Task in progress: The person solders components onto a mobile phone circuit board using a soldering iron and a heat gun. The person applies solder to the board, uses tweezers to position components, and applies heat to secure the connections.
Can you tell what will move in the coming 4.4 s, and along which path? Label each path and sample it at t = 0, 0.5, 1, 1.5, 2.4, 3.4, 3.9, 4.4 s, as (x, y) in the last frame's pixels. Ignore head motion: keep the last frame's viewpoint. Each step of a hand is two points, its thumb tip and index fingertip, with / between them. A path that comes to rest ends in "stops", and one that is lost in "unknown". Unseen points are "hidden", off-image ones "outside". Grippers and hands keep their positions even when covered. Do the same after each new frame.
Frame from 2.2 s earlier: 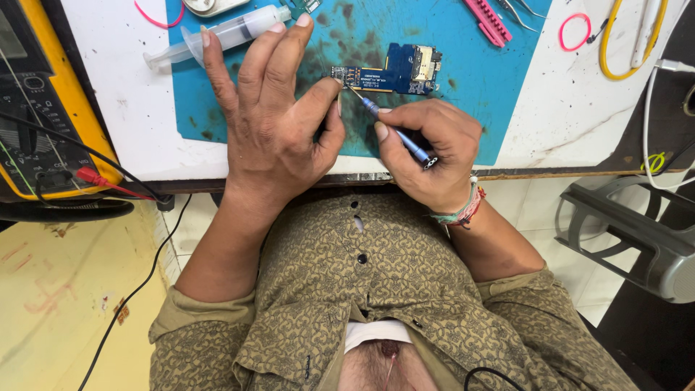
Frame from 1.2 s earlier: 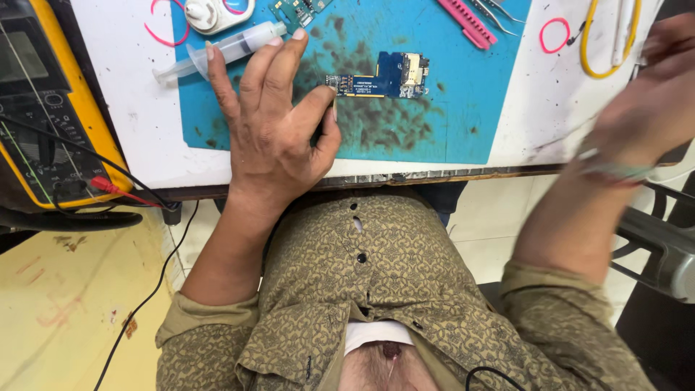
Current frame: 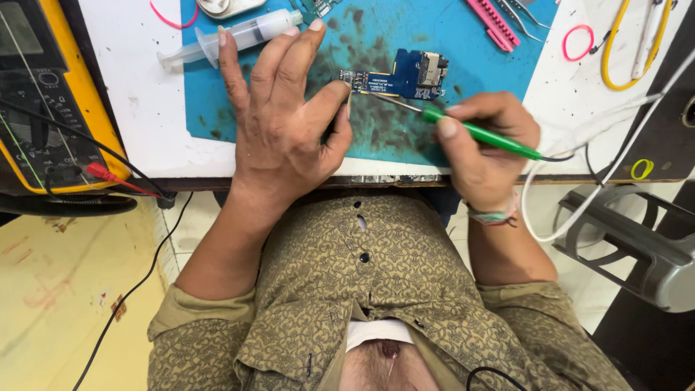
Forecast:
green soldering iron: (469, 128) (462, 115) (460, 113) (460, 110) (460, 110) (461, 110) (460, 110) (468, 113)
right hand: (453, 116)/(460, 109) (441, 102)/(445, 102) (438, 100)/(440, 101) (440, 97)/(442, 97) (440, 98)/(443, 99) (440, 97)/(443, 95) (439, 97)/(442, 95) (452, 98)/(453, 97)

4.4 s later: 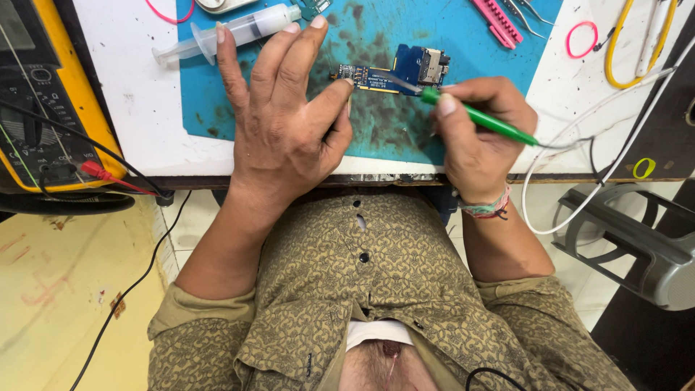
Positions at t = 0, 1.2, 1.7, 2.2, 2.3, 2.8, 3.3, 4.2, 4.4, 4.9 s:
curved metal tweezers: (517, 8) (517, 8) (517, 8) (517, 8) (517, 8) (517, 8) outside (463, 95) (436, 86) (426, 93)
right hand: (452, 97)/(454, 96) outside unknown

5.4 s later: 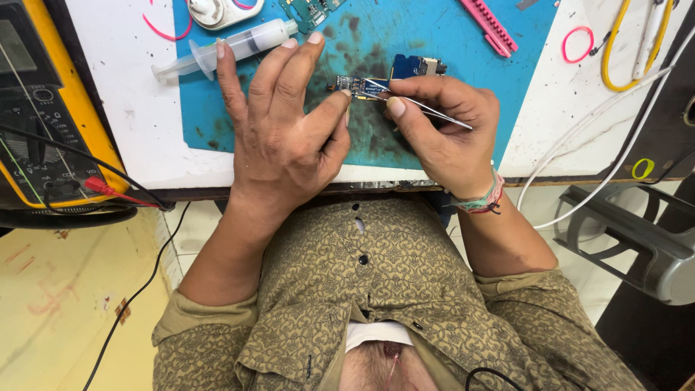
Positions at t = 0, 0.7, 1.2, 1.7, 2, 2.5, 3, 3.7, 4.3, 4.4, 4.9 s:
curved metal tweezers: (420, 106) (418, 109) (418, 107) (419, 104) (417, 103) (415, 106) (415, 108) (414, 108) (416, 111) (412, 110) (449, 90)
right hand: (395, 102)/(395, 86) (393, 103)/(394, 90) (394, 101)/(392, 86) (396, 98)/(394, 83) (394, 98)/(392, 83) (392, 100)/(392, 86) (393, 102)/(392, 91) (390, 102)/(389, 93) (390, 103)/(389, 94) (390, 103)/(389, 94) (427, 92)/(427, 62)

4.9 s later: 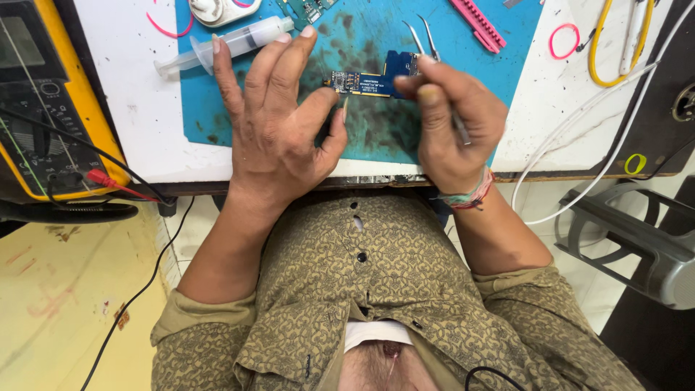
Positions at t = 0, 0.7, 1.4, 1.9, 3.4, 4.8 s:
blue phone circuit board: (384, 80) (355, 104) (320, 80) (310, 83) stops
curved metal tweezers: (441, 83) (435, 126) (437, 123) (415, 116) stops
left hand: (334, 117)/(328, 98) (362, 123)/(341, 72) (335, 115)/(349, 77) (350, 107)/(346, 87) stops
right hand: (420, 86)/(419, 56) (420, 112)/(417, 88) (422, 111)/(433, 93) (395, 108)/(399, 94) stops

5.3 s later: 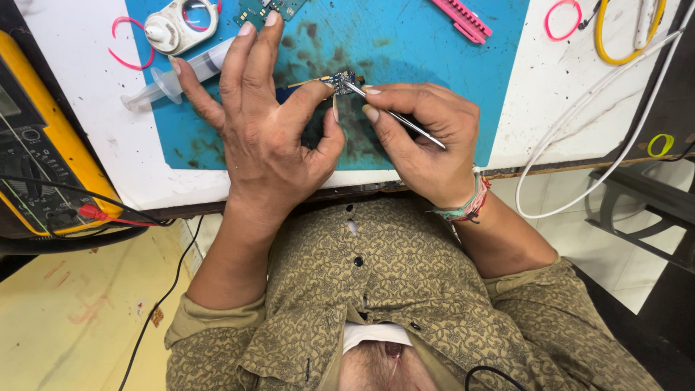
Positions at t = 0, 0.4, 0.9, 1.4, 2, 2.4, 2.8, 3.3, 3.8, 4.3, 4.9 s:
blue phone circuit board: (289, 91) (287, 92) (288, 91) (288, 91) (311, 93) (312, 110) (304, 121) (336, 146) (337, 117) (342, 111) (348, 109)
curved metal tweezers: (396, 115) (397, 117) (397, 117) (396, 117) (412, 110) (404, 107) (397, 104) (412, 119) (397, 118) (379, 115) (378, 110)
left hand: (338, 109)/(325, 94) (338, 110)/(326, 94) (334, 111)/(325, 94) (338, 109)/(325, 94) (336, 111)/(316, 85) (337, 107)/(305, 103) (317, 136)/(282, 135) (335, 182)/(320, 127) (368, 180)/(328, 145) (366, 165)/(334, 105) (370, 158)/(337, 101)
right hand: (372, 111)/(373, 98) (373, 113)/(374, 101) (374, 112)/(374, 101) (372, 111)/(372, 100) (384, 103)/(391, 80) (384, 102)/(388, 78) (377, 102)/(381, 78) (399, 112)/(402, 91) (380, 117)/(387, 86) (368, 121)/(370, 92) (367, 118)/(364, 95)

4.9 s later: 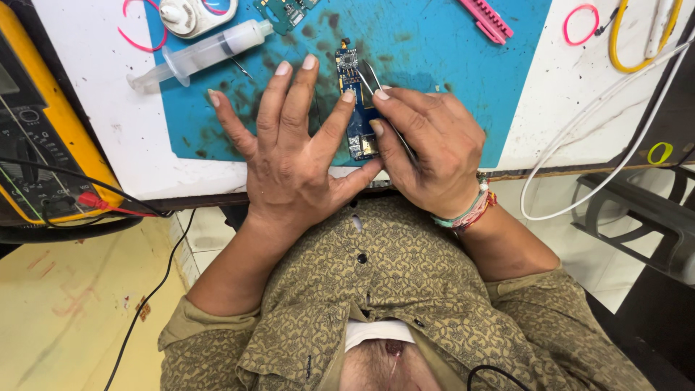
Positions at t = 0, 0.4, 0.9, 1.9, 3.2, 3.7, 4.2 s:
curved metal tweezers: (391, 113) (385, 111) (382, 113) (433, 86) (550, 3) hidden hidden
pink-handled craft knife: (484, 15) (484, 15) (484, 15) (484, 15) (449, 97) (410, 139) (408, 141)
right hand: (378, 120)/(378, 97) (374, 120)/(375, 94) (376, 125)/(374, 96) (421, 95)/(428, 69) (430, 80)/(435, 61) (392, 128)/(400, 116) (388, 129)/(395, 118)

